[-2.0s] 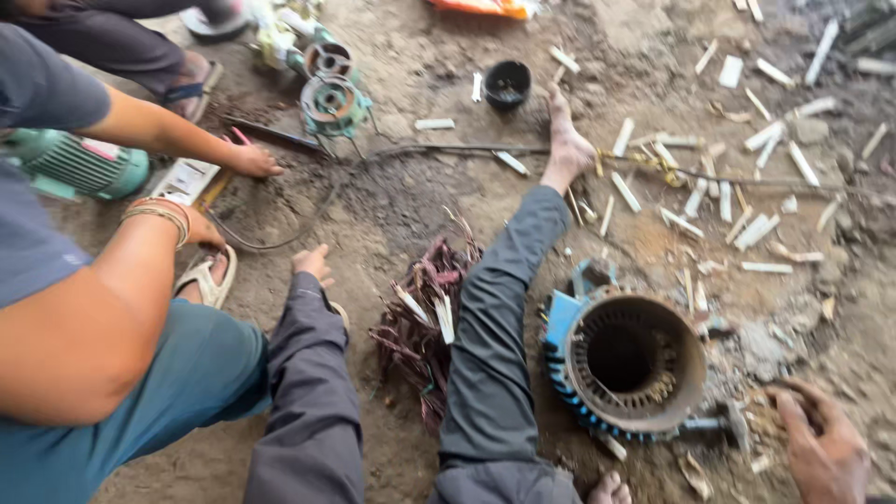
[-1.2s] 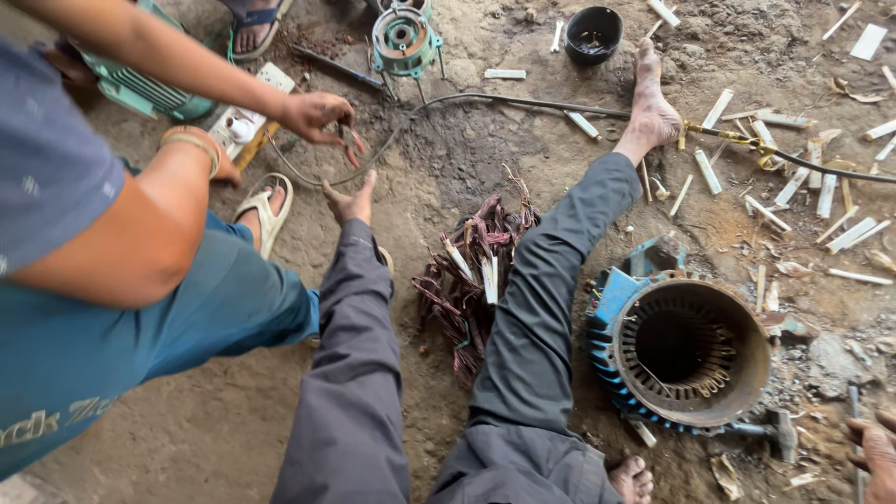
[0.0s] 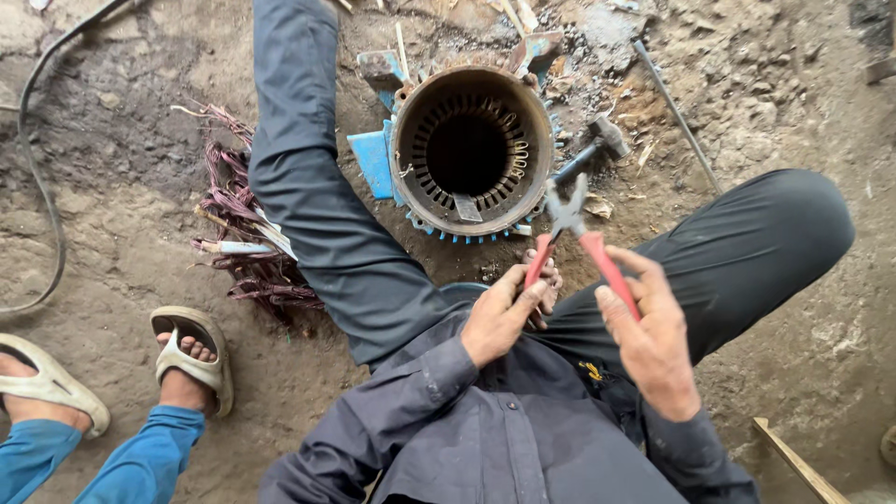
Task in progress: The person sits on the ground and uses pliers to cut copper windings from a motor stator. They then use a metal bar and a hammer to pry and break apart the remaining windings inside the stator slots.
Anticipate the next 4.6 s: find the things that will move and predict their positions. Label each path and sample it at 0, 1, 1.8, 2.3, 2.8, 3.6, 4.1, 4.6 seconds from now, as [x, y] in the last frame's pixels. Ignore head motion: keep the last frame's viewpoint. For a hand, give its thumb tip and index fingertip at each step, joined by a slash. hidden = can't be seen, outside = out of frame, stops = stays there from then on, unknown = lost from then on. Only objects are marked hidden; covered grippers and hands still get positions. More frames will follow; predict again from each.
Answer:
red-handled pliers: [571, 241] [548, 182] [536, 156] [532, 167] outside [757, 299] [570, 190] [557, 183]
left hand: [542, 279]/[556, 273] [550, 232]/[558, 256] [562, 214]/[564, 228] [531, 221]/[542, 223] [522, 264]/[524, 254] [546, 151]/[557, 109] [565, 149]/[580, 122] [581, 144]/[592, 126]
right hand: [604, 293]/[604, 258] [591, 169]/[585, 170] [622, 208]/[591, 158] [567, 179]/[577, 161] outside [830, 239]/[828, 226] [573, 195]/[628, 154] [569, 189]/[617, 144]

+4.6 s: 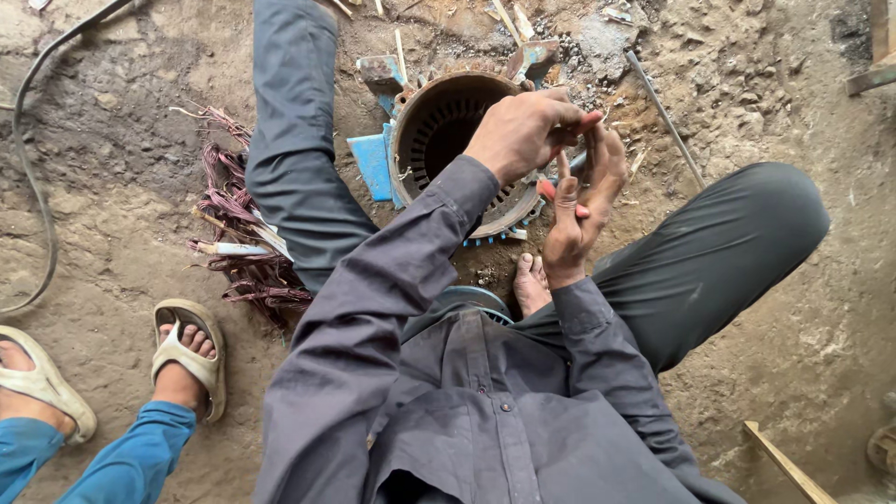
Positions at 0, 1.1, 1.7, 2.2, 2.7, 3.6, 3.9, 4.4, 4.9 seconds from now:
red-handled pliers: [563, 162] [561, 168] [545, 168] [615, 139] [802, 147] [566, 140] [561, 141] [553, 149] [648, 131]
left hand: [581, 136]/[591, 119] [588, 144]/[600, 133] [532, 128]/[540, 113] [499, 165]/[499, 133] [463, 24]/[464, 8] [560, 131]/[571, 104] [566, 129]/[574, 105] [546, 125]/[553, 110] [534, 155]/[536, 143]
right hand: [570, 176]/[617, 134] [586, 175]/[628, 131] [565, 167]/[576, 143] [758, 99]/[712, 89] outside [607, 131]/[616, 80] [600, 128]/[609, 81] [595, 126]/[608, 88] [842, 98]/[803, 67]

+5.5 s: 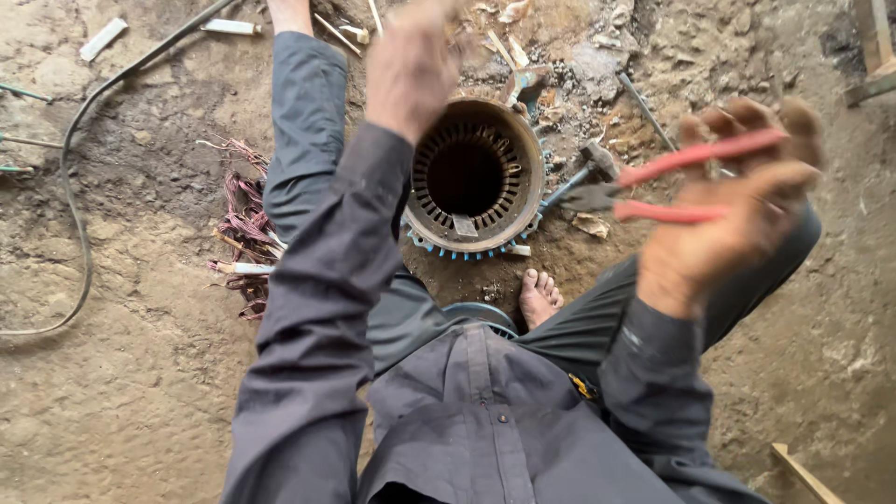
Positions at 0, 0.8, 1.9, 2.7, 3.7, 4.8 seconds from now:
red-handled pliers: [647, 192] [527, 147] [703, 153] [511, 117] [499, 128] [478, 132]
left hand: [464, 48]/[453, 22] [482, 143]/[487, 123] [470, 64]/[482, 66] [526, 88]/[517, 83] [483, 122]/[485, 119] [348, 199]/[343, 183]
right hand: [799, 177]/[784, 122] [573, 123]/[567, 88] [865, 118]/[805, 85] [541, 86]/[529, 40] [547, 79]/[522, 90] [594, 66]/[539, 99]

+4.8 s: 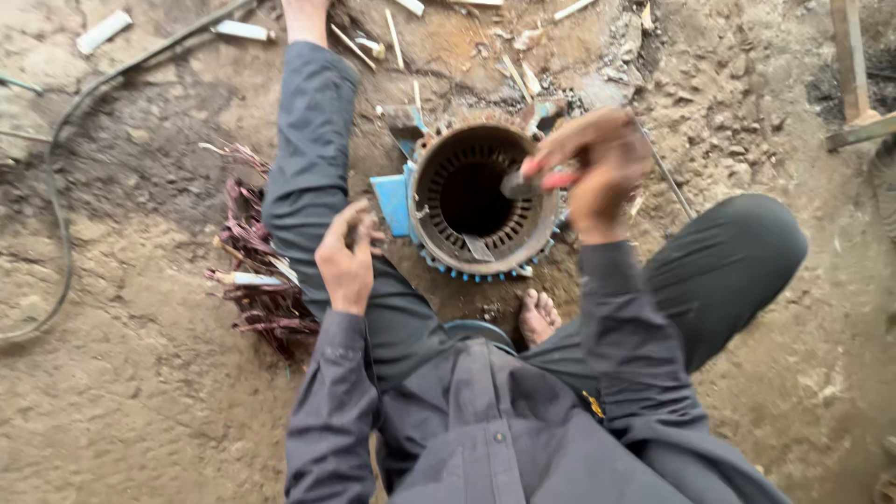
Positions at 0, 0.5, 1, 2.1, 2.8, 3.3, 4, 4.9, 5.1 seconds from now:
red-handled pliers: [540, 176] [810, 209] [640, 277] stops
flat steel bar: hidden hidden hidden [610, 162] [604, 195] [589, 219] [585, 226] [536, 155] [539, 127]
left hand: [369, 218]/[363, 202] [388, 232]/[382, 213] [466, 252]/[487, 231] [467, 227]/[470, 210] [469, 238]/[475, 224] [471, 236]/[476, 224] [521, 166]/[525, 174] [498, 173]/[509, 138] [505, 165]/[515, 151]
right hand: [638, 116]/[578, 140] [815, 92]/[822, 123] [781, 175]/[779, 183] [571, 183]/[565, 169] [564, 196]/[572, 178] [560, 210]/[567, 197] [553, 215]/[562, 202] [528, 164]/[535, 160] [523, 159]/[526, 149]

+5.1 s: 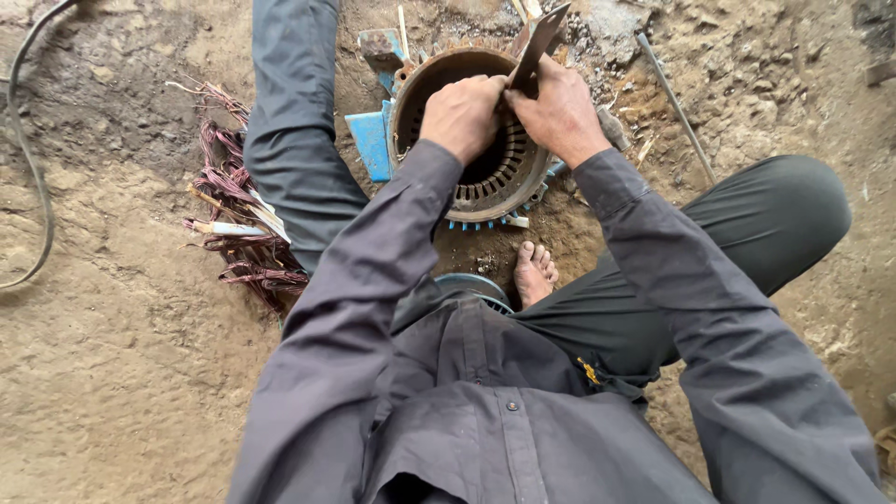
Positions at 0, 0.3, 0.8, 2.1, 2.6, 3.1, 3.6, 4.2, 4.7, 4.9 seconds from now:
metal-handled hammer: [605, 134] [605, 134] [589, 144] [629, 108] [632, 114] [656, 108] [626, 143] [602, 131] [608, 137] [571, 133]
flat steel bar: [535, 50] [539, 49] [502, 83] hidden hidden [520, 99] [519, 101] [519, 101] [524, 103] [511, 106]
left hand: [495, 97]/[507, 80] [515, 91]/[520, 87] [512, 99]/[510, 93] [505, 102]/[504, 102] [504, 101]/[521, 89] [505, 101]/[516, 93] [493, 130]/[495, 86] [520, 152]/[480, 84] [527, 165]/[484, 89] [527, 165]/[484, 95]
right hand: [516, 90]/[520, 78] [599, 75]/[579, 56] [547, 137]/[566, 157] [638, 148]/[657, 138] [651, 158]/[667, 148] [670, 164]/[676, 159] [647, 181]/[654, 180] [630, 183]/[626, 205] [630, 194]/[625, 206] [609, 179]/[619, 183]

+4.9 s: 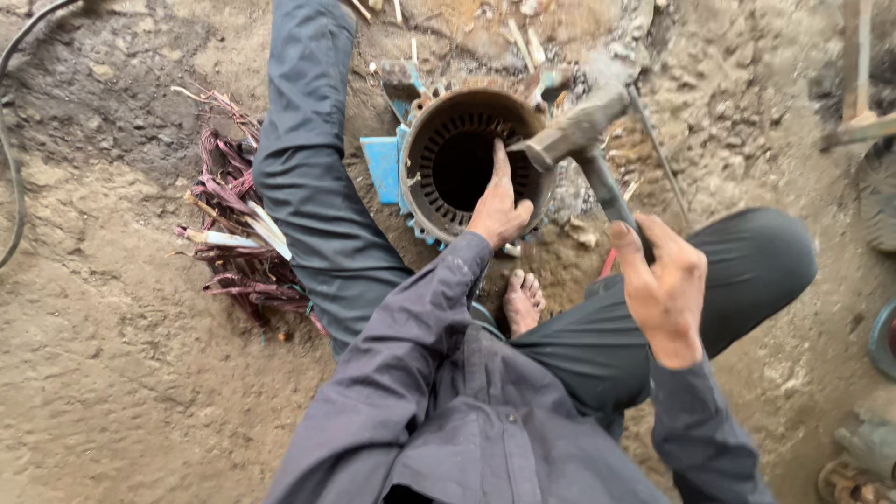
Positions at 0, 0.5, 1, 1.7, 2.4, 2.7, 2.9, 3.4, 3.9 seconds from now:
metal-handled hammer: [602, 189] [611, 190] [603, 205] [597, 196] [570, 200] [505, 248] [494, 218] [493, 213] [502, 214]
left hand: [528, 202]/[492, 133] [530, 197]/[492, 128] [529, 200]/[489, 131] [524, 201]/[487, 139] [506, 195]/[486, 146] [373, 212]/[369, 162] [355, 217]/[353, 178] stops
right hand: [616, 226]/[622, 229] [623, 236]/[621, 238] [609, 240]/[607, 247] [606, 231]/[606, 246] [582, 243]/[569, 249] [517, 273]/[514, 282] [500, 240]/[499, 243] [490, 221]/[492, 224] [499, 224]/[505, 228]

